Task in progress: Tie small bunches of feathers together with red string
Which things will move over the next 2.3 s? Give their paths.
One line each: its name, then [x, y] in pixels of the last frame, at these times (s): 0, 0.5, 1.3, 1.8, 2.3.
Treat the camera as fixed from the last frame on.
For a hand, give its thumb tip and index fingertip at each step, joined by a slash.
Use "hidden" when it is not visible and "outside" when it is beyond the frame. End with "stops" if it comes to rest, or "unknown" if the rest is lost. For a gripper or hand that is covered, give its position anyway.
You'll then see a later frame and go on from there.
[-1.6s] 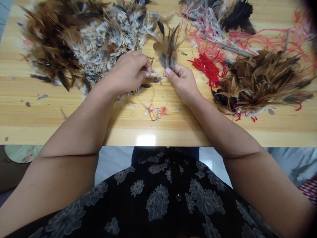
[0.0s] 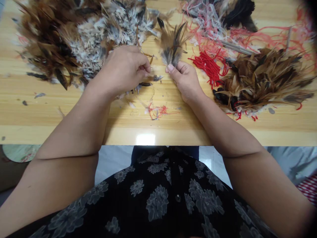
small bunch of brown feathers: [171, 46] [171, 46] [170, 46] [163, 51] [169, 50]
left hand: [149, 75]/[147, 73] [152, 76]/[148, 75] [159, 70]/[154, 73] [157, 76]/[152, 74] [148, 62]/[147, 52]
right hand: [156, 59]/[167, 74] [155, 59]/[167, 74] [160, 63]/[165, 74] [150, 73]/[166, 81] [155, 67]/[164, 78]

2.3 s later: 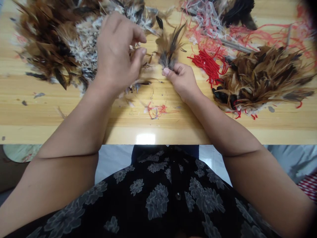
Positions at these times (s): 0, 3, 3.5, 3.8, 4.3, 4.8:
small bunch of brown feathers: [168, 48] [161, 52] [147, 49] [153, 50] [154, 46] [157, 47]
left hand: [147, 61]/[146, 51] [173, 77]/[156, 73] [161, 61]/[145, 70] [167, 69]/[145, 72] [172, 68]/[156, 64] [173, 71]/[159, 71]
right hand: [155, 66]/[163, 77] [162, 78]/[159, 84] [149, 71]/[153, 76] [145, 73]/[156, 82] [150, 73]/[156, 82] [145, 71]/[161, 84]

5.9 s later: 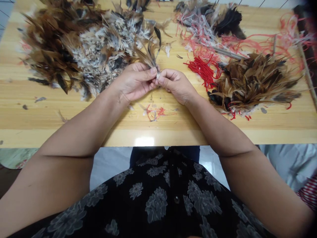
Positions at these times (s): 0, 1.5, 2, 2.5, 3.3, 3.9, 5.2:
small bunch of brown feathers: [150, 56] [156, 51] [164, 47] [165, 45] [169, 46] [163, 50] hidden
single dark feather: hidden [145, 84] [146, 82] [147, 52] hidden hidden hidden
left hand: [164, 71]/[152, 73] [139, 68]/[135, 64] [139, 79]/[144, 81] [156, 67]/[142, 57] [145, 70]/[142, 64] [155, 83]/[146, 78] [138, 83]/[144, 81]
right hand: [140, 72]/[159, 82] [149, 66]/[161, 80] [158, 60]/[165, 73] [156, 61]/[165, 74] [159, 58]/[168, 72] [158, 69]/[162, 78] unknown

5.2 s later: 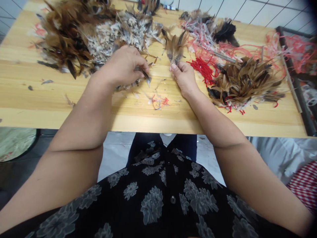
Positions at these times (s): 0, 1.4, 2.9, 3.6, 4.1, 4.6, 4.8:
small bunch of brown feathers: hidden [172, 49] [164, 53] [171, 50] [170, 50] stops
left hand: [145, 75]/[149, 75] [150, 84]/[148, 85] [150, 59]/[155, 57] [139, 81]/[138, 82] [145, 76]/[147, 77] [154, 69]/[147, 65] [160, 68]/[151, 66]

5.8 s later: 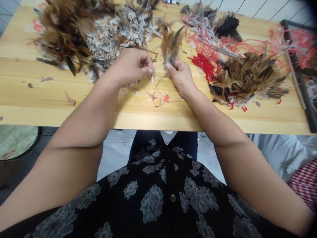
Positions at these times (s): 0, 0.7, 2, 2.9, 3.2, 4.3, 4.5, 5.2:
small bunch of brown feathers: [171, 46] [171, 45] [165, 48] [170, 45] [169, 45] [168, 46] [168, 45] [165, 47]
left hand: [157, 72]/[153, 72] [151, 75]/[148, 76] [165, 65]/[152, 60] [139, 78]/[136, 80] [135, 81]/[139, 82] [144, 68]/[142, 67] [159, 60]/[148, 54] [162, 63]/[147, 55]
right hand: [161, 62]/[165, 71] [163, 61]/[166, 70] [152, 65]/[165, 75] [161, 63]/[162, 72] [160, 61]/[163, 72] [160, 61]/[164, 71] [161, 60]/[164, 71] [156, 64]/[162, 74]

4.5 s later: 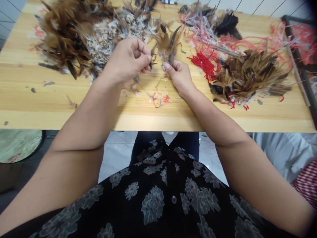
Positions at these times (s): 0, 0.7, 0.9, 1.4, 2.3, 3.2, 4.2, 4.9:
left hand: [158, 61]/[147, 56] [161, 64]/[146, 56] [157, 64]/[146, 55] [155, 67]/[144, 58] [130, 78]/[136, 79] [151, 71]/[157, 71] [140, 58]/[146, 51] unknown
right hand: [160, 61]/[164, 71] [155, 64]/[162, 74] [155, 63]/[161, 73] [154, 68]/[163, 75] [161, 62]/[164, 72] [155, 65]/[164, 74] [154, 66]/[161, 75] [160, 61]/[164, 72]

